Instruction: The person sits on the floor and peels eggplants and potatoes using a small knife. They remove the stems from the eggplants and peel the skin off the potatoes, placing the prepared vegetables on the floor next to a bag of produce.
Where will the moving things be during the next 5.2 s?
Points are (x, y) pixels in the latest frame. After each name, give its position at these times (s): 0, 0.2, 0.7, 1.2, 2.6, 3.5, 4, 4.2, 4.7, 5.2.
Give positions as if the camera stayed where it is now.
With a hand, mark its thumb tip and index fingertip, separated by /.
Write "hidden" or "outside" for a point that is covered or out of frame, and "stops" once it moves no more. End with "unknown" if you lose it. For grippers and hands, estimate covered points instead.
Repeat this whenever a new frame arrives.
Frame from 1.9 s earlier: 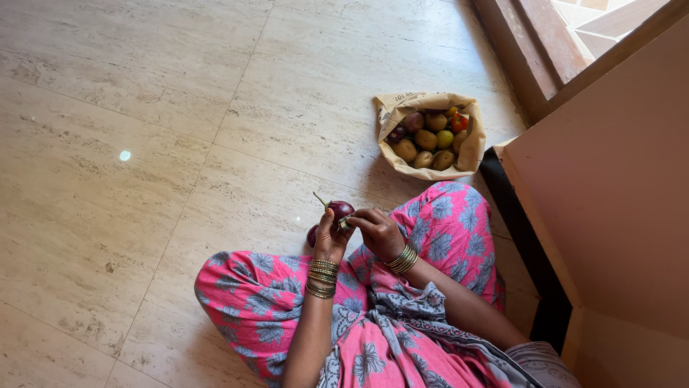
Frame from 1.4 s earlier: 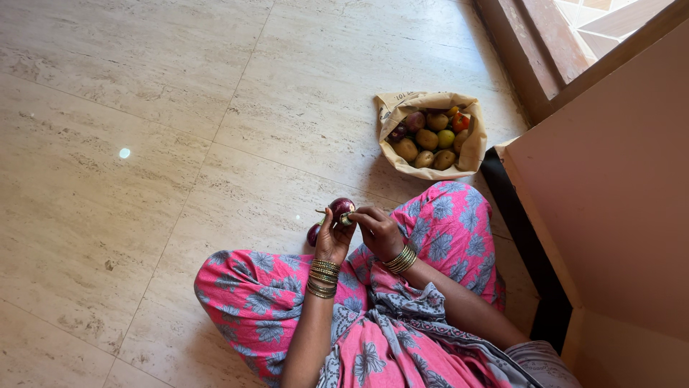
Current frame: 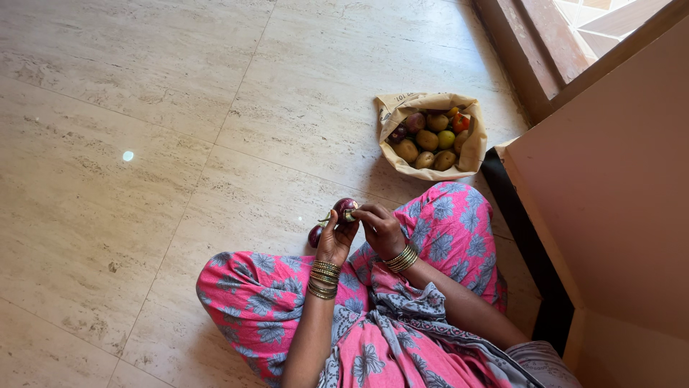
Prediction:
plump purple eggplant: (346, 209) (352, 214) (352, 216) (342, 210) (354, 217) (351, 209) (347, 215) (351, 219) (349, 223) (316, 215)
small peeling knife: (350, 216) (363, 202) (361, 206) (343, 224) (355, 210) (349, 218) (346, 227) (351, 218) (350, 218) (355, 210)
left hand: (332, 211)/(346, 208) (343, 214)/(349, 208) (341, 213)/(346, 208) (337, 211)/(340, 207) (342, 215)/(351, 211) (340, 213)/(347, 211) (330, 212)/(347, 210) (339, 214)/(350, 213) (335, 211)/(352, 214) (312, 206)/(313, 206)
right hand: (362, 219)/(355, 212) (372, 206)/(367, 198) (371, 210)/(363, 203) (361, 226)/(349, 219) (369, 216)/(360, 209) (364, 221)/(355, 214) (361, 231)/(351, 223) (365, 223)/(357, 216) (363, 225)/(354, 216) (365, 213)/(358, 208)

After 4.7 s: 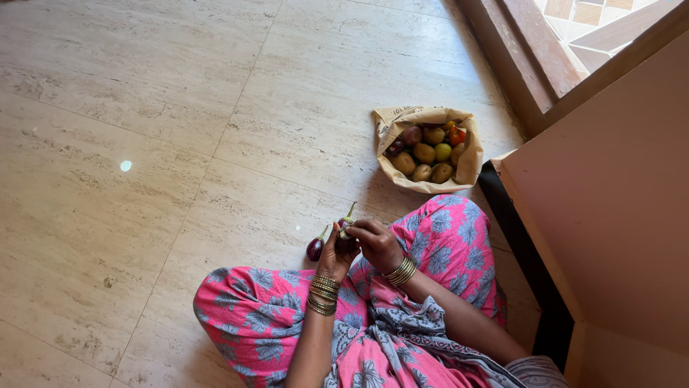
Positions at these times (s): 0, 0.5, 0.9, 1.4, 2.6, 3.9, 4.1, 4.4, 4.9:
plump purple eggplant: (346, 235) (313, 227) (304, 217) (309, 226) (293, 217) stops
purple eggplant with green cap: (395, 147) (395, 147) (395, 147) (395, 147) (395, 147) (400, 142) (368, 187) (336, 231) (339, 234)
small peeling knife: (346, 231) (350, 222) (345, 229) (346, 232) (351, 225) (417, 151) (411, 159) (386, 192) (355, 213)
left hand: (332, 224)/(348, 226) (308, 219)/(310, 218) (314, 223)/(299, 207) (311, 221)/(297, 210) (327, 239)/(316, 228) (399, 161)/(392, 136) (363, 195)/(355, 179) (328, 232)/(333, 222) (334, 238)/(334, 222)
right hand: (359, 238)/(350, 229) (361, 226)/(354, 220) (357, 231)/(350, 226) (356, 235)/(350, 232) (358, 228)/(353, 224) (417, 154)/(420, 143) (413, 161)/(414, 151) (388, 194)/(387, 183) (364, 219)/(358, 209)

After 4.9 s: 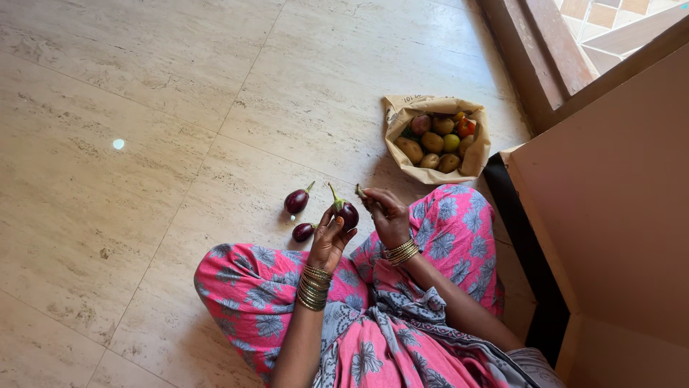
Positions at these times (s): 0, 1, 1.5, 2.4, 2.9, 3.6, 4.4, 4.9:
small peeling knife: (363, 195) (343, 225) (347, 217) (340, 228) (342, 225) (345, 217) stops
left hand: (340, 219)/(340, 204) (329, 214)/(332, 201) (332, 213)/(336, 201) (326, 211)/(337, 206) (319, 211)/(337, 208) (328, 211)/(339, 209) stops
right hand: (372, 201)/(366, 191) (358, 229)/(348, 226) (363, 222)/(353, 218) (356, 232)/(345, 227) (358, 228)/(348, 225) (361, 221)/(353, 216) (360, 226)/(351, 220) (359, 226)/(350, 222)

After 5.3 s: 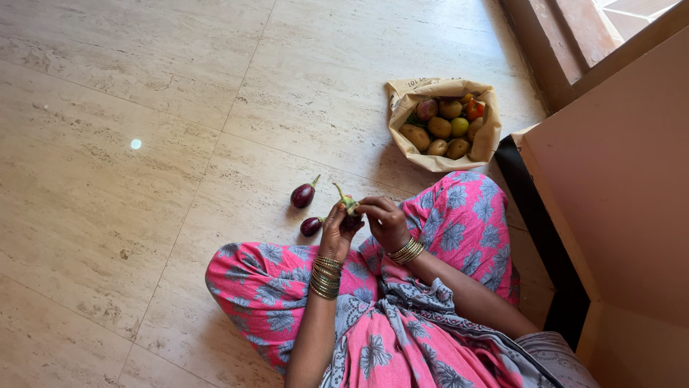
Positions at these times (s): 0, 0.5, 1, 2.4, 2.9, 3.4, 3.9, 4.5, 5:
small peeling knife: (353, 208) (345, 221) (349, 216) (351, 212) (344, 222) (343, 222) (359, 200) (348, 212) (345, 221)
left hand: (339, 206)/(347, 200) (327, 203)/(338, 201) (331, 204)/(337, 201) (337, 203)/(350, 206) (323, 202)/(342, 204) (322, 202)/(343, 205) (332, 204)/(355, 210) stops
right hand: (368, 211)/(358, 207) (361, 225)/(350, 221) (364, 221)/(353, 218) (367, 218)/(355, 212) (360, 225)/(349, 221) (357, 226)/(347, 223) (372, 204)/(365, 198) (361, 218)/(354, 211) (363, 226)/(350, 222)

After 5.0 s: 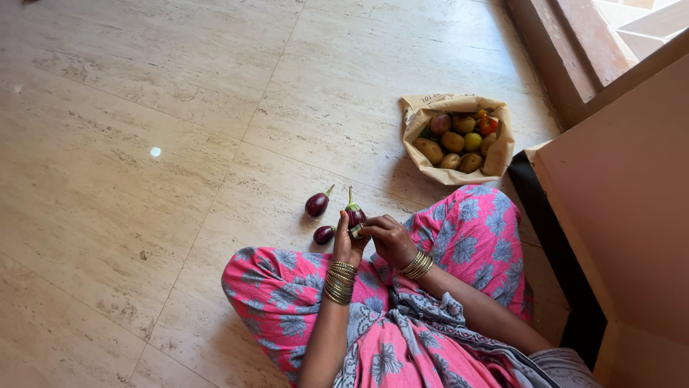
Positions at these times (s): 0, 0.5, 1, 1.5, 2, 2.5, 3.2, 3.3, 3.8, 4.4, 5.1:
purple eggplant with green cap: (355, 220) (366, 225) (351, 217) (360, 214) (366, 216) (334, 210) (291, 227) stops
small peeling knife: (356, 231) (366, 226) (353, 230) (362, 219) (371, 214) (377, 207) (377, 205) (377, 204) (486, 130) (464, 128) (508, 151)
beige bag of produce: (458, 139) (458, 139) (458, 139) (458, 139) (458, 139) (458, 139) (458, 139) (458, 139) (458, 139) (445, 134) (409, 128)
left hand: (342, 213)/(354, 214) (354, 216)/(365, 218) (335, 212)/(357, 211) (347, 210)/(359, 209) (352, 216)/(363, 212) (346, 212)/(330, 201) (302, 225)/(287, 223) (304, 225)/(287, 222) (416, 175)/(388, 164) (396, 164)/(399, 167) (290, 218)/(272, 209)
right hand: (374, 236)/(362, 231) (383, 233)/(372, 227) (371, 235)/(358, 230) (376, 225)/(366, 219) (384, 217)/(374, 209) (388, 211)/(382, 205) (387, 209)/(382, 203) (387, 209)/(382, 202) (482, 134)/(487, 125) (458, 131)/(460, 124) (514, 158)/(512, 150)

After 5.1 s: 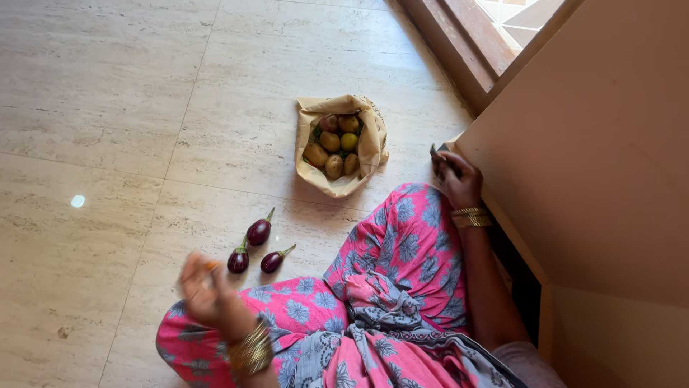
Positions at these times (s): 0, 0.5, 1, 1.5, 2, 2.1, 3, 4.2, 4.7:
small purple eggplant: (272, 262) (272, 262) (272, 262) (272, 262) (272, 262) (272, 262) (272, 262) (290, 256) (292, 265)
left hand: (217, 264)/(195, 258) (187, 335)/(174, 338) (187, 344)/(182, 348) (179, 356)/(179, 362) outside (202, 344)/(159, 343) (363, 317)/(363, 320) (291, 286)/(291, 281) (311, 262)/(277, 252)
right hand: (442, 163)/(439, 156) (450, 223)/(453, 204) (446, 219)/(449, 200) (445, 209)/(447, 191) (452, 203)/(453, 188) (454, 201)/(455, 185) (464, 247)/(462, 233) (313, 268)/(296, 258) outside

